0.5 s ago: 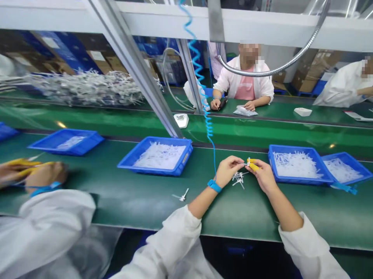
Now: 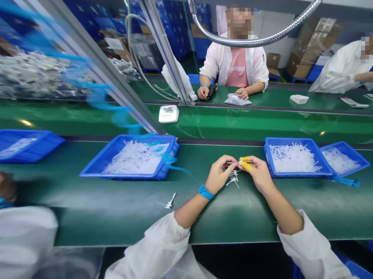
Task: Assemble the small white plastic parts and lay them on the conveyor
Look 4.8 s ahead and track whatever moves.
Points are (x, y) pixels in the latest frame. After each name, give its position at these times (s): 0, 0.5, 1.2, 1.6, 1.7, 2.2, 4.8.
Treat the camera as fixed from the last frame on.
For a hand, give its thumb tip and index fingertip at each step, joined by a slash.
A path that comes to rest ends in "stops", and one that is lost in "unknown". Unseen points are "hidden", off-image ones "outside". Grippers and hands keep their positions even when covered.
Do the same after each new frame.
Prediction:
small white plastic part with tube legs: (240, 163) (239, 161) (238, 162) (241, 160) (237, 162) (238, 164) (232, 158)
left hand: (237, 163)/(237, 164) (239, 162)/(240, 163) (238, 163)/(241, 165) (233, 161)/(235, 162) (234, 162)/(236, 163) (236, 165)/(238, 166) (229, 160)/(230, 161)

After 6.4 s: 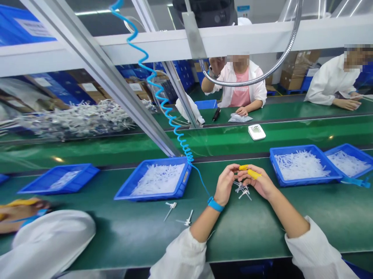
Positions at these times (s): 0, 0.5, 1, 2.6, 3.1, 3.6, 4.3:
small white plastic part with tube legs: (188, 222) (188, 222) (188, 222) (188, 222) (187, 225) (203, 206) (248, 175)
left hand: (233, 171)/(238, 167) (243, 176)/(244, 167) (247, 177)/(246, 166) (246, 200)/(246, 195) (193, 224)/(191, 215) (206, 210)/(210, 207) (249, 176)/(248, 175)

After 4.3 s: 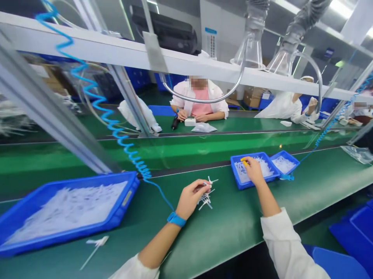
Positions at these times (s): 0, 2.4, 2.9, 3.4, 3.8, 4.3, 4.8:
small white plastic part with tube legs: (209, 184) hidden hidden (201, 183) (202, 183) (201, 179) (201, 179)

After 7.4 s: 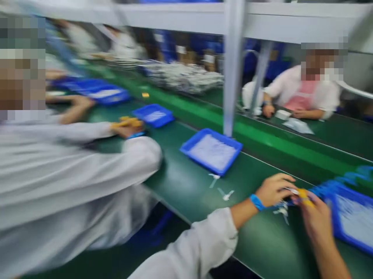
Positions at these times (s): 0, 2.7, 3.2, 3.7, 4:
small white plastic part with tube legs: (294, 191) hidden hidden (313, 237) (307, 234)

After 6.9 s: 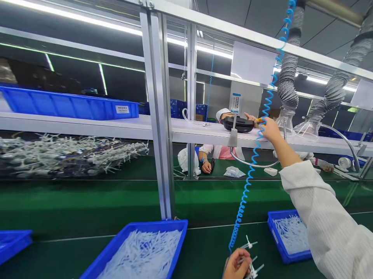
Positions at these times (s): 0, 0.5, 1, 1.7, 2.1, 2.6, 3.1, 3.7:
small white plastic part with tube legs: (245, 261) (243, 259) (251, 245) (257, 268) (259, 273) (259, 272) (258, 271) (257, 267)
left hand: (251, 257)/(248, 259) (250, 255)/(249, 257) (250, 256)/(248, 256) (255, 268)/(255, 266) (256, 271)/(254, 271) (258, 275)/(257, 275) (256, 272)/outside (259, 272)/(255, 269)
right hand: (260, 127)/(257, 123) (270, 173)/(266, 171) (255, 231)/(250, 228) (259, 275)/(259, 269) (261, 276)/(262, 269) (261, 276)/(263, 273) (258, 275)/(259, 278) (256, 272)/(257, 271)

